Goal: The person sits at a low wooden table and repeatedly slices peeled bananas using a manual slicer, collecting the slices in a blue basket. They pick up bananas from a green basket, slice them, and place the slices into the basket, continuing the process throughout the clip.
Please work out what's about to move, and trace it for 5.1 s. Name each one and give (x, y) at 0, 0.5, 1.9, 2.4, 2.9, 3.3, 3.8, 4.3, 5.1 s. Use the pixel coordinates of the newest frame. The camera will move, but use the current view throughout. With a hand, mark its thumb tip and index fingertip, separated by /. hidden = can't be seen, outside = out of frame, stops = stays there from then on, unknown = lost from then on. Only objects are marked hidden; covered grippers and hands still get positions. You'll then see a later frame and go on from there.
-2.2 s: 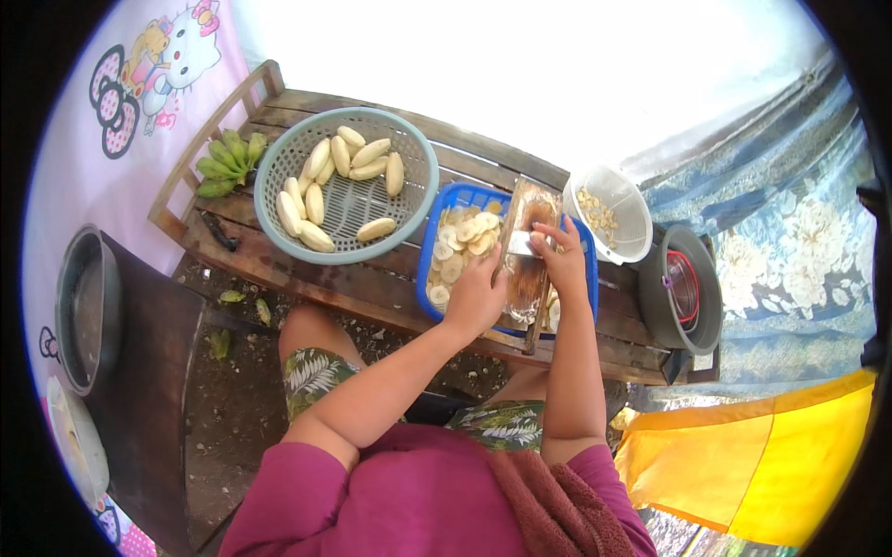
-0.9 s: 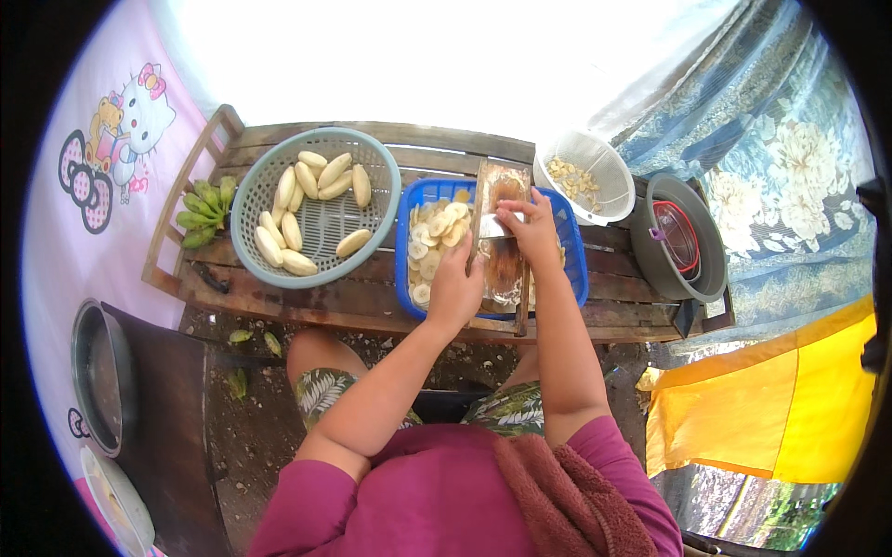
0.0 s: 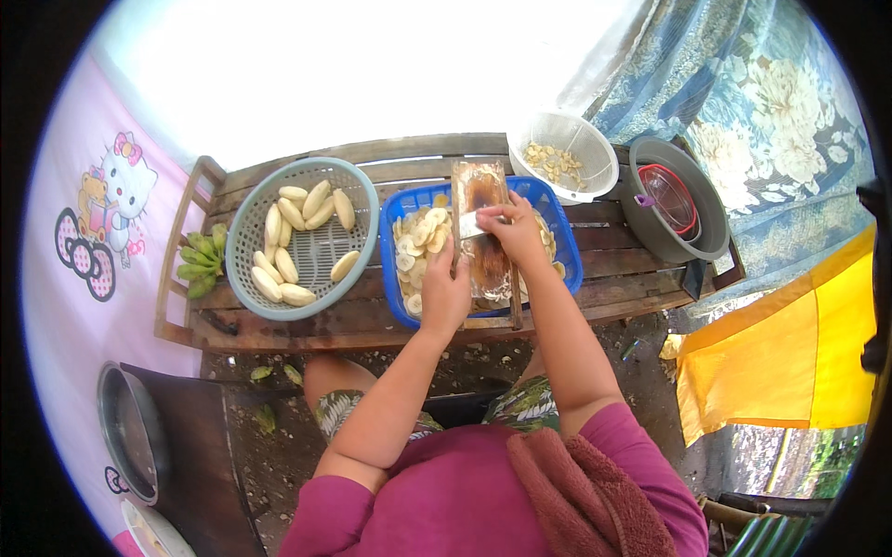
wooden slicer with metal blade: (484, 234) (481, 235) (482, 237) (486, 235) (497, 230) stops
peeled banana: (344, 265) (344, 265) (519, 230) (514, 227) (517, 237) (524, 200) (521, 208) (519, 209) (523, 223)
left hand: (465, 261)/(450, 237) (462, 260)/(448, 236) (474, 249)/(445, 218) (471, 253)/(453, 230) (483, 253)/(465, 234) (489, 248)/(470, 228) stops
right hand: (478, 220)/(483, 211) (479, 215)/(483, 207) (511, 234)/(507, 207) (503, 235)/(510, 200) (511, 251)/(515, 214) (519, 212)/(533, 179) (517, 220)/(526, 187) (518, 219)/(524, 187) (518, 233)/(524, 198)

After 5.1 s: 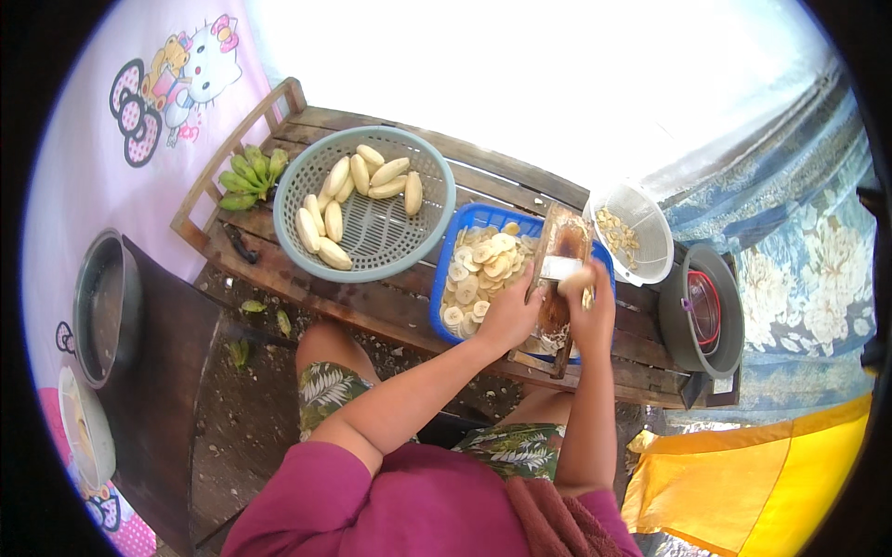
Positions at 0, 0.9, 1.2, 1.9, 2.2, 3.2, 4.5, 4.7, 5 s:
peeled banana: (576, 281) (584, 235) (568, 306) (582, 232) (565, 306) (560, 321) (580, 236) (569, 292) (574, 244)
right hand: (568, 289)/(589, 260) (578, 247)/(594, 227) (564, 309)/(585, 283) (576, 244)/(594, 224) (561, 315)/(579, 290) (555, 322)/(572, 298) (572, 249)/(587, 232) (563, 298)/(582, 275) (567, 256)/(585, 238)

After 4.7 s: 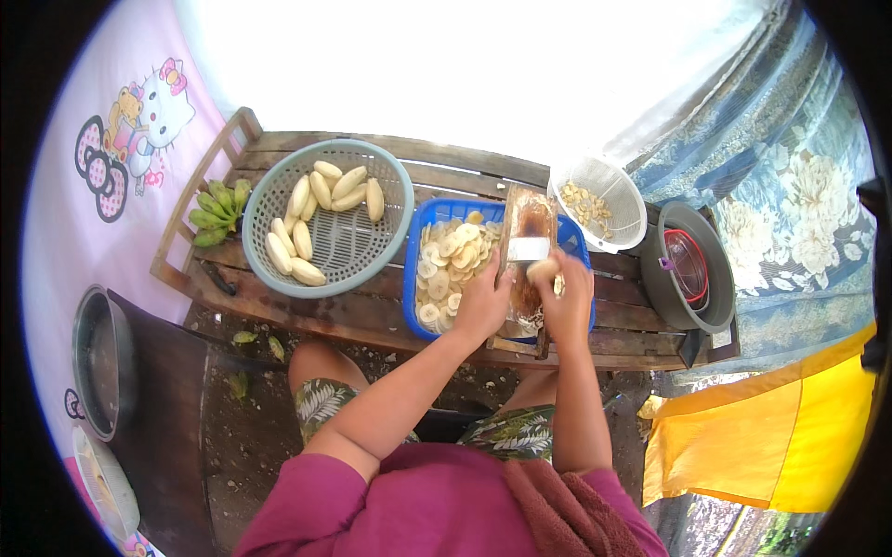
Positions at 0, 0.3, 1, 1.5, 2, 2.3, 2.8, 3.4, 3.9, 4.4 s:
wooden slicer with metal blade: (527, 260) (524, 265) (525, 264) (525, 266) (525, 265) (525, 262) (525, 261) (461, 202) (531, 266) (554, 278)
peeled banana: (542, 270) (540, 222) (538, 236) (537, 226) (540, 224) (533, 272) (529, 275) (552, 236) (598, 271) (565, 284)
left hand: (509, 273)/(494, 250) (510, 275)/(494, 252) (509, 272)/(495, 250) (509, 271)/(492, 245) (508, 272)/(493, 251) (507, 272)/(492, 247) (507, 271)/(491, 246) (437, 201)/(434, 187) (512, 267)/(504, 245) (535, 287)/(523, 264)
right hand: (538, 277)/(552, 252) (535, 235)/(550, 214) (533, 246)/(548, 225) (532, 239)/(545, 218) (536, 235)/(550, 219) (531, 274)/(545, 254) (526, 281)/(538, 261) (548, 238)/(559, 226) (586, 274)/(601, 262) (560, 286)/(578, 271)

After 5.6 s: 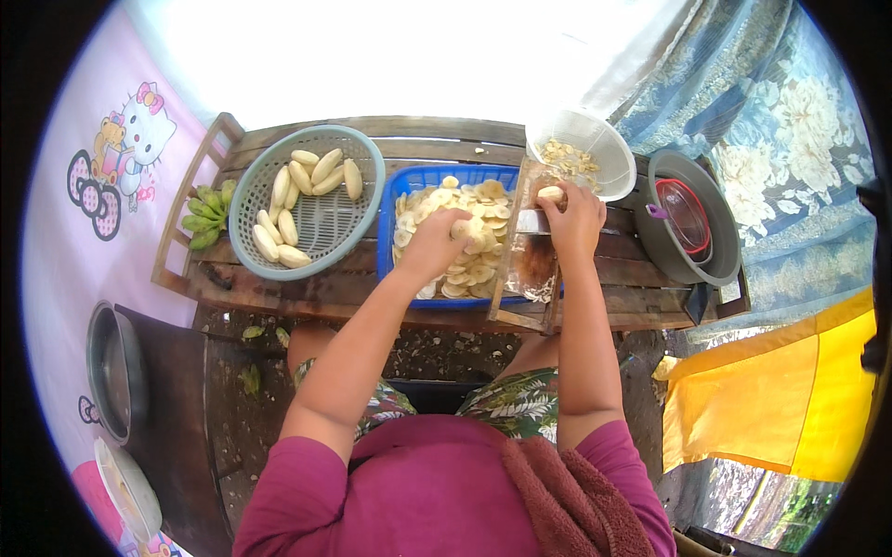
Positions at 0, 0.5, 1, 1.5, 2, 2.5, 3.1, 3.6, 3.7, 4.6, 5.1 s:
peeled banana: (551, 195) (548, 193) (548, 227) (543, 248) (543, 263) (540, 272) (544, 237) (547, 222) (543, 257) (544, 188) (545, 186)
left hand: (468, 239)/(468, 217) (479, 234)/(469, 208) (516, 262)/(503, 232) stops
right hand: (543, 200)/(559, 187) (543, 201)/(552, 184) (548, 232)/(554, 214) (545, 249)/(550, 231) (544, 258)/(554, 244) (541, 269)/(550, 256) (544, 241)/(554, 229) (558, 235)/(556, 218) (555, 265)/(554, 249) (549, 199)/(552, 192) (550, 196)/(552, 188)

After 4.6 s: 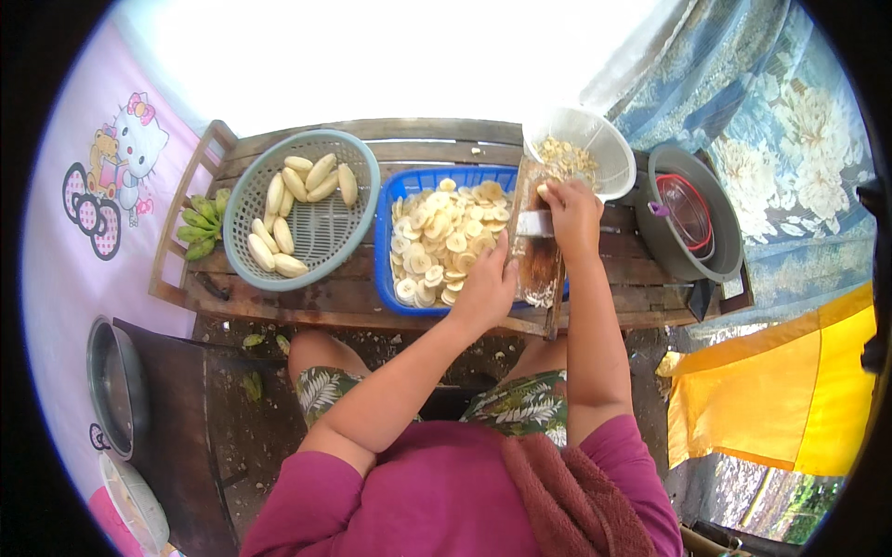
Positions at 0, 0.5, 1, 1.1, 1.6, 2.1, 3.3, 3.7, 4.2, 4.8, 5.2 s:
peeled banana: (544, 189) (545, 188) (546, 187) (542, 197) (542, 191) (547, 189) (542, 246) (548, 213) (547, 242) (547, 215) (543, 254)
right hand: (549, 200)/(552, 194) (549, 197)/(552, 189) (546, 201)/(551, 194) (545, 202)/(551, 194) (546, 195)/(553, 185) (550, 191)/(558, 185) (545, 244)/(553, 231) (547, 221)/(555, 210) (548, 247)/(551, 230) (546, 215)/(549, 202) (541, 257)/(544, 242)

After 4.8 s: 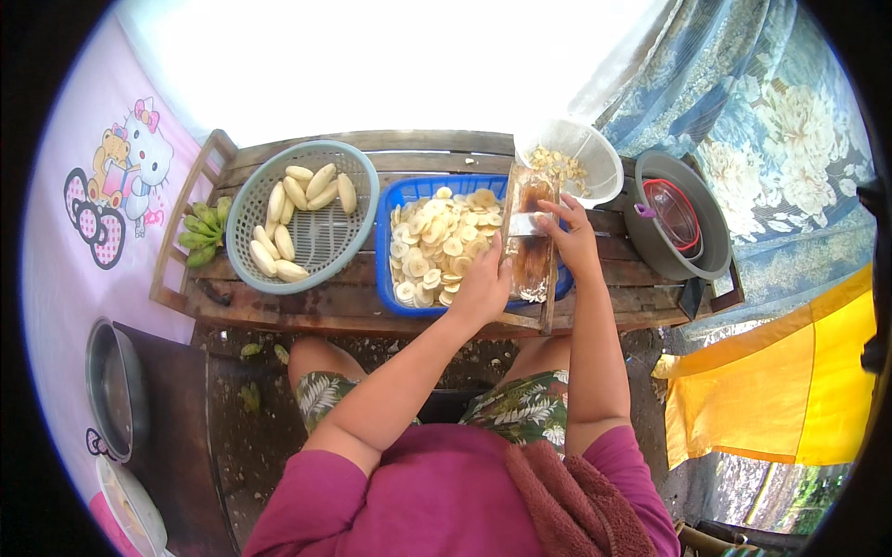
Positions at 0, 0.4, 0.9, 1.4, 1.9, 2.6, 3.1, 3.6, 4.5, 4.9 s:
peeled banana: (538, 220) (535, 258) (536, 255) (537, 253) (549, 181) hidden hidden hidden hidden hidden
peeled banana: (284, 242) (284, 242) (284, 242) (284, 242) (284, 242) (279, 240) (337, 208) (545, 237) (550, 255) (549, 251)
left hand: (507, 262)/(494, 234) (507, 264)/(494, 234) (508, 264)/(495, 234) (508, 262)/(495, 234) (510, 262)/(496, 233) (293, 224)/(288, 215) (341, 214)/(346, 184) (505, 238)/(486, 206) (510, 264)/(497, 231) (511, 264)/(497, 232)
right hand: (537, 221)/(540, 208) (533, 260)/(536, 246) (534, 254)/(536, 242) (534, 250)/(537, 240) (546, 182)/(550, 176) (596, 167)/(599, 157) (510, 210)/(512, 182) (532, 247)/(562, 212) (542, 255)/(564, 229) (544, 252)/(566, 223)

